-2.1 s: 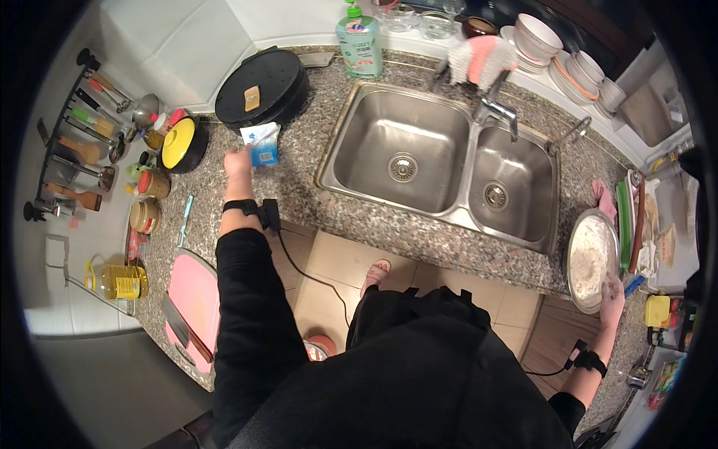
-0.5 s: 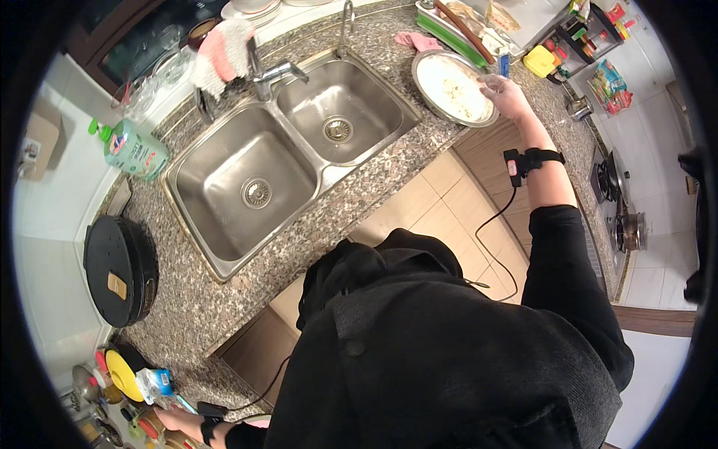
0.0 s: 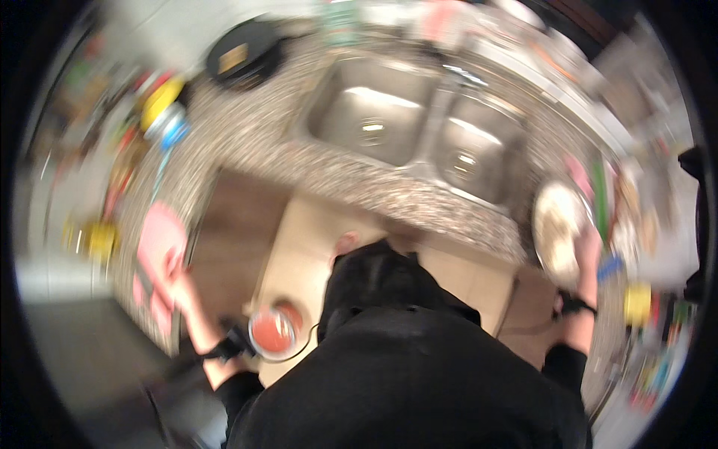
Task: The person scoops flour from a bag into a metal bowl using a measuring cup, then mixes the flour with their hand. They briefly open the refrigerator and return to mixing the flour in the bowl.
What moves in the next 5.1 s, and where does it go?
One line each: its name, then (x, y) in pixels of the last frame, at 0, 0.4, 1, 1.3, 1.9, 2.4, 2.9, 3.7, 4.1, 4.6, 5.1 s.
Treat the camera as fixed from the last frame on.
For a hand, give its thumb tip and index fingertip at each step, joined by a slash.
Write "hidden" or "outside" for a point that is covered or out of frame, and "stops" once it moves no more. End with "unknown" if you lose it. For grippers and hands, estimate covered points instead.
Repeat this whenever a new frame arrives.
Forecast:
dark refrigerator door: (90, 359) (90, 359) (90, 359) (104, 393) (115, 427) (127, 442) hidden hidden hidden hidden (105, 396)
left hand: (179, 260)/(172, 252) (222, 391)/(216, 387) (161, 428)/(161, 423) (165, 428)/(162, 421) (192, 444)/(188, 442) (221, 431)/(206, 426) (214, 431)/(211, 423) outside unknown
right hand: (581, 234)/(582, 232) (574, 226)/(571, 213) (530, 310)/(529, 315) (441, 417)/(441, 420) outside outside outside outside outside outside outside

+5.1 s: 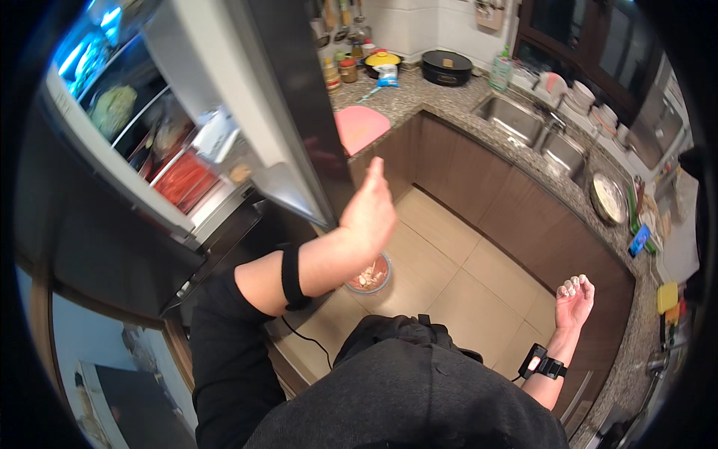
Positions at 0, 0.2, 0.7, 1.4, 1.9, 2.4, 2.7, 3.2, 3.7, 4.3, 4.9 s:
dark refrigerator door: (275, 112) (215, 100) (200, 123) (256, 152) stops
left hand: (374, 217)/(370, 200) (368, 201)/(358, 194) (335, 227)/(329, 197) (383, 244)/(379, 232) (571, 186)/(572, 180) (587, 178)/(584, 172) stops
right hand: (585, 278)/(582, 283) (594, 297)/(591, 304) (602, 290)/(598, 295) (616, 301)/(614, 301) (631, 224)/(628, 222) (603, 217)/(602, 215) (594, 207)/(589, 203) (605, 208)/(602, 206) (600, 219)/(597, 210) (595, 206)/(590, 200) (589, 204)/(588, 197)

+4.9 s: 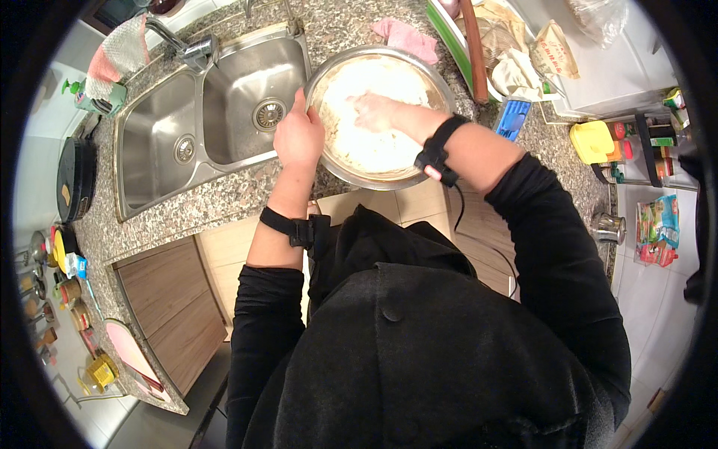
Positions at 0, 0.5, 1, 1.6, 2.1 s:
left hand: (312, 111)/(301, 92) (315, 116)/(301, 98) (308, 116)/(295, 98) (309, 117)/(292, 102) (310, 126)/(289, 107)
right hand: (357, 133)/(348, 112) (394, 122)/(390, 114) (388, 157)/(376, 147) (350, 158)/(342, 136) (365, 116)/(358, 104)

